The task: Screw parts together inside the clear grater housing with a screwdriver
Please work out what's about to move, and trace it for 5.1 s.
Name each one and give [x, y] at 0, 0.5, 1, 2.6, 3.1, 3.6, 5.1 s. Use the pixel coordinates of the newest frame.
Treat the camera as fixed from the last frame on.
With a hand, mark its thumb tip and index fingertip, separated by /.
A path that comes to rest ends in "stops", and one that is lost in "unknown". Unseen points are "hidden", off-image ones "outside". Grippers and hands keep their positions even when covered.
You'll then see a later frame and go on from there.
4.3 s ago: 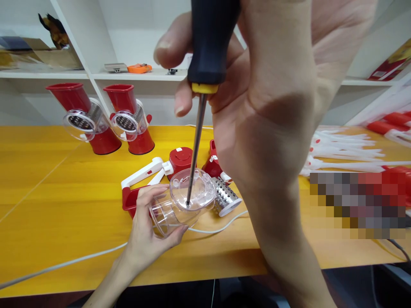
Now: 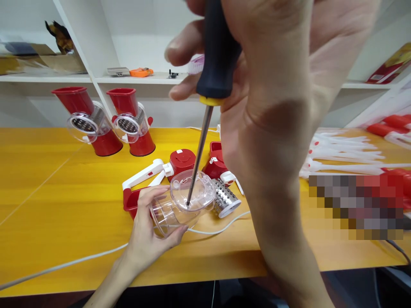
black and yellow screwdriver: hidden [206, 115] [202, 108] [204, 116] [205, 113] [205, 110] [194, 106]
clear plastic grater housing: [182, 204] [181, 203] [181, 204] [182, 204] [181, 204] [181, 204] [190, 218]
left hand: [181, 220]/[163, 192] [182, 220]/[165, 191] [183, 220]/[165, 191] [182, 221]/[164, 191] [183, 220]/[166, 190] [183, 220]/[164, 191] [185, 221]/[166, 173]

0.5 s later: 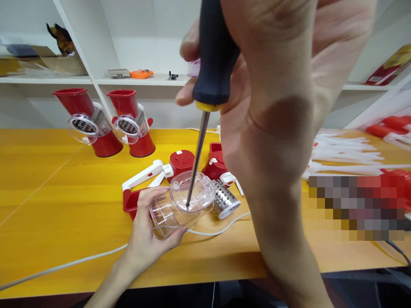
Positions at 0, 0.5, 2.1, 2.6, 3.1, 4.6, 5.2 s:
black and yellow screwdriver: [205, 116] [201, 110] [203, 118] [204, 115] [204, 112] [193, 107] [202, 102]
clear plastic grater housing: [181, 204] [181, 205] [181, 205] [181, 205] [181, 205] [190, 219] [191, 219]
left hand: [182, 221]/[165, 192] [182, 222]/[164, 192] [182, 222]/[164, 192] [182, 221]/[165, 191] [182, 221]/[164, 192] [185, 222]/[166, 174] [184, 228]/[162, 176]

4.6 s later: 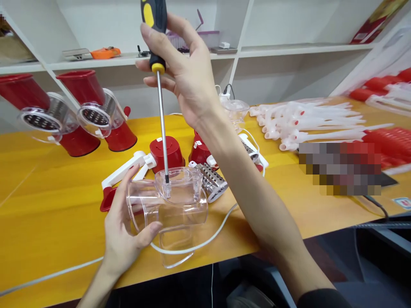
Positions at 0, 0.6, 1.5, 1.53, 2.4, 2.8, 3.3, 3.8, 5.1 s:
black and yellow screwdriver: [159, 80] [162, 68] [155, 71] [155, 70] [152, 67] [152, 68] [153, 66] [153, 64] [146, 64]
right hand: [142, 22]/[154, 16] outside outside outside outside [136, 1]/[131, 7] outside [128, 1]/outside outside

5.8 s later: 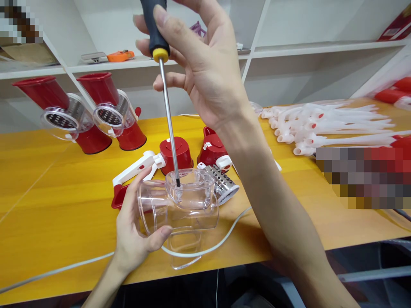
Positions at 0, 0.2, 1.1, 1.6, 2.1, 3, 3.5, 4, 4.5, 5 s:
black and yellow screwdriver: [162, 68] [162, 66] [160, 50] [190, 29] [197, 28] [204, 75] [192, 70] [190, 72] [176, 78] [167, 79]
clear plastic grater housing: [179, 211] [179, 211] [176, 208] [158, 193] [166, 193] [178, 209] [171, 212] [168, 215] [166, 220] [167, 220]
left hand: [173, 220]/[149, 167] [173, 220]/[149, 169] [170, 216]/[148, 170] [155, 211]/[136, 179] [171, 214]/[164, 164] [182, 200]/[189, 171] [172, 209]/[186, 177] [170, 213]/[187, 179] [173, 206]/[187, 183] [172, 207]/[184, 182]

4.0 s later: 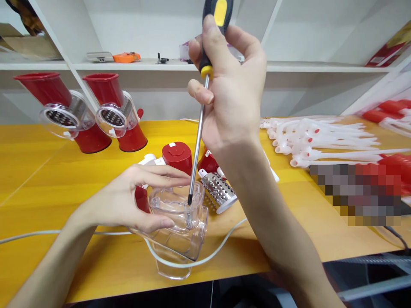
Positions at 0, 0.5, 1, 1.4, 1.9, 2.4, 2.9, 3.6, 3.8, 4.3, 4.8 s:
black and yellow screwdriver: [206, 84] [191, 88] [181, 88] [180, 88] [174, 89] [172, 91] [177, 87] [170, 84] [169, 82] [186, 83] [176, 90]
clear plastic grater housing: [173, 224] [171, 230] [171, 229] [171, 230] stops
right hand: outside/[223, 31] outside/[194, 29] [179, 20]/[162, 39] [166, 36]/[161, 33] [172, 41]/[168, 33] [166, 35]/[165, 32] [166, 33]/[167, 25] [170, 28]/[159, 26] [164, 25]/[151, 25] [170, 27]/[149, 29] [171, 29]/[158, 70]

